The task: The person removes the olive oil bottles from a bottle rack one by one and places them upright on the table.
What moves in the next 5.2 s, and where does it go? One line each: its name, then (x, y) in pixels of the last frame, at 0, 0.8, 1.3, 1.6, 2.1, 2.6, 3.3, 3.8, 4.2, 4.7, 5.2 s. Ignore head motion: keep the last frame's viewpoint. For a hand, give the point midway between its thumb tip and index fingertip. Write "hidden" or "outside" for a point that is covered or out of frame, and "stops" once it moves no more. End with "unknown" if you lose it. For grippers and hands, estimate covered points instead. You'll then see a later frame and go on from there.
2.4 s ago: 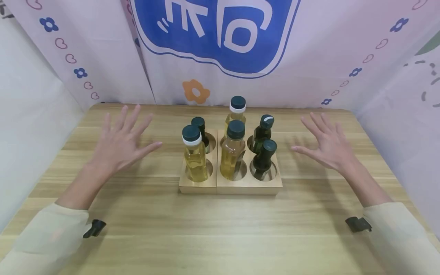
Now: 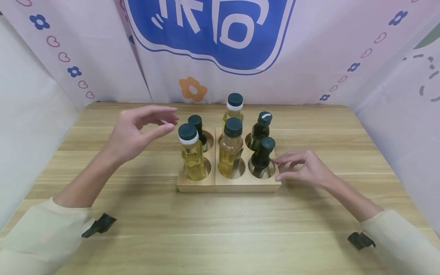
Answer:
clear oil bottle with white collar: (192, 154) (193, 154) (193, 155) (193, 155) (193, 152) (190, 148) (186, 138) (176, 129) (169, 126) (160, 119) (158, 115)
left hand: (169, 119) (185, 133) (185, 133) (185, 134) (184, 128) (180, 118) (173, 105) (158, 91) (149, 87) (138, 83) (137, 79)

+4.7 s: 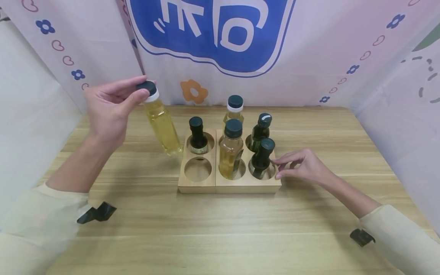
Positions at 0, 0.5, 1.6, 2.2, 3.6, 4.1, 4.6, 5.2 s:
clear oil bottle with white collar: (162, 121) (159, 117) (150, 109) (146, 107) stops
left hand: (141, 85) (140, 82) (129, 75) (126, 73) (124, 75) (127, 75) (144, 80) (179, 104)

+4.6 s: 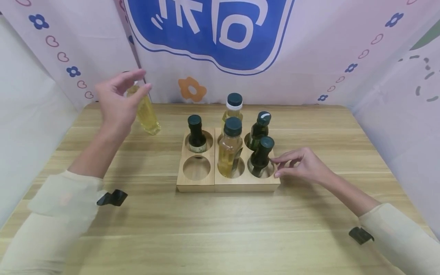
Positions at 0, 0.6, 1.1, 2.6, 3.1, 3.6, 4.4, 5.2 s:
left hand: (142, 77) (177, 102) (190, 116) (195, 119) (195, 120) (194, 120) (194, 118) (191, 113)

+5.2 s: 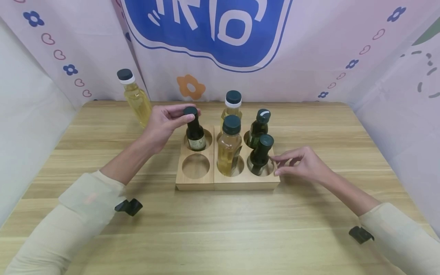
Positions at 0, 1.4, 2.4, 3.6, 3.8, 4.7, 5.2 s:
small dark green oil bottle: (195, 129) (193, 124) (188, 118) (184, 114) (183, 113) (177, 110) (176, 109)
left hand: (190, 111) (186, 103) (180, 96) (174, 92) (173, 91) (166, 87) (165, 87)

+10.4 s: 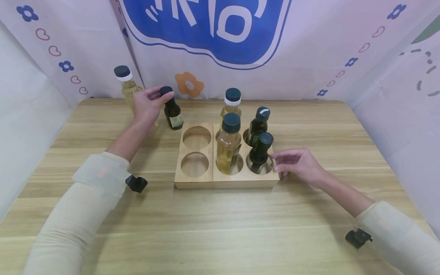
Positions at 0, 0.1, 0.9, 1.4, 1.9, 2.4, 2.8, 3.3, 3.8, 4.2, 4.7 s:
left hand: (164, 89) (164, 89) (164, 79) (174, 85) (190, 97) (208, 111) (219, 117) (227, 121) (228, 121) (229, 120) (228, 115)

